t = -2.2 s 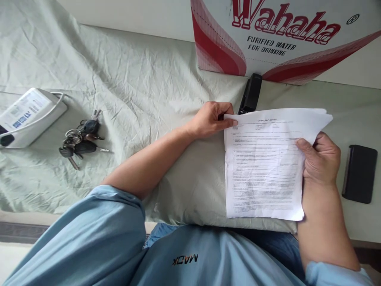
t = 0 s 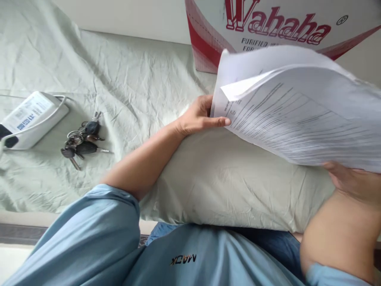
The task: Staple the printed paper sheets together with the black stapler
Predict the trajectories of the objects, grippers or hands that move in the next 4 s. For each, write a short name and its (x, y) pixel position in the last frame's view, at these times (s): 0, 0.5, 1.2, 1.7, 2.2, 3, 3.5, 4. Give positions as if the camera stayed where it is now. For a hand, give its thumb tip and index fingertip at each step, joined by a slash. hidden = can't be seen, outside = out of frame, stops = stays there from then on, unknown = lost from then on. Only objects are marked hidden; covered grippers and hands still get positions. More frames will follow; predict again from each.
stack of printed paper sheets: (295, 110) (294, 102) (269, 166) (276, 160) (271, 165) (267, 172) (265, 168) (267, 165)
left hand: (231, 124)/(230, 114) (236, 123)/(231, 120) (247, 149)/(222, 148) (253, 144)/(239, 131) (254, 136)/(231, 140) (226, 120)/(230, 105) (232, 109)/(236, 109) (235, 101)/(248, 93)

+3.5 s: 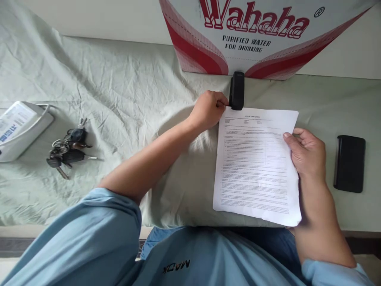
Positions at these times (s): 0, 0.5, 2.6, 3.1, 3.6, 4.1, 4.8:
stack of printed paper sheets: (257, 165) (259, 162) (268, 170) (271, 171) (299, 167) (273, 154) (275, 150)
left hand: (221, 107)/(226, 108) (224, 100)/(236, 91) unknown
right hand: (275, 132)/(282, 132) (280, 130)/(287, 131) (283, 144)/(290, 135) (285, 142)/(291, 136) (324, 141)/(329, 137) (298, 137)/(309, 136) (310, 130)/(315, 131)

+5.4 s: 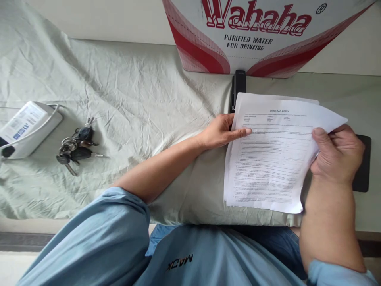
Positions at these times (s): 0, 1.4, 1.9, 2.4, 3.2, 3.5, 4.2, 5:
stack of printed paper sheets: (272, 151) hidden (280, 126) (265, 164) (265, 165) (266, 164) (263, 160) (263, 158)

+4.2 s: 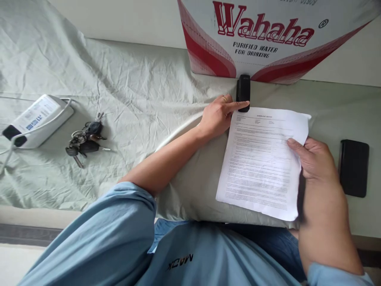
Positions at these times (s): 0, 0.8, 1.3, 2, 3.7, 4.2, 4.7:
stack of printed paper sheets: (264, 162) (264, 159) (269, 154) (265, 155) (280, 154) (295, 108) (295, 103)
left hand: (232, 109)/(244, 104) (247, 121)/(222, 118) (242, 96)/(222, 116) (247, 113)/(227, 119) (228, 122)/(231, 112) (226, 119)/(226, 108) (231, 118)/(228, 110)
right hand: (285, 139)/(283, 138) (287, 138)/(294, 132) (303, 134)/(308, 134) (302, 129)/(312, 133) (319, 159)/(309, 142) unknown

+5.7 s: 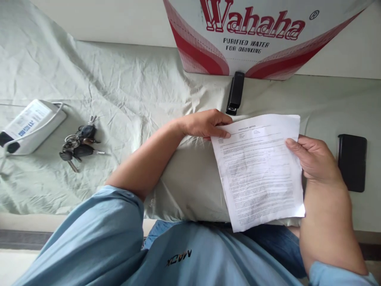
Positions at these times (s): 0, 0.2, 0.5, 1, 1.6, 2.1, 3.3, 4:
stack of printed paper sheets: (260, 171) (263, 163) (256, 164) (256, 165) (257, 160) (256, 159) (259, 155) (264, 151)
left hand: (228, 142)/(227, 137) (228, 124)/(224, 116) (222, 115)/(219, 107) (221, 112)/(220, 112) (225, 104)/(235, 96) (228, 109)/(237, 100) (231, 103)/(216, 115) (234, 110)/(223, 112)
right hand: (280, 140)/(283, 148) (281, 136)/(285, 143) (273, 136)/(281, 145) (271, 137)/(280, 146) (279, 133)/(281, 139) (277, 133)/(276, 134) (291, 132)/(295, 132) (304, 125)/(314, 131)

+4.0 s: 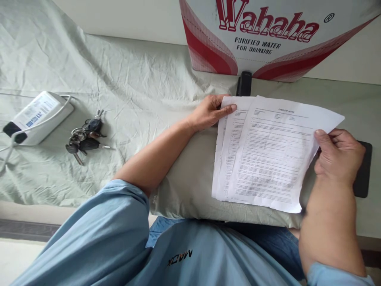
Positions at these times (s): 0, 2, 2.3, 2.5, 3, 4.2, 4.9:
stack of printed paper sheets: (268, 153) hidden (296, 103) (296, 100) (293, 96) (264, 168) (257, 161)

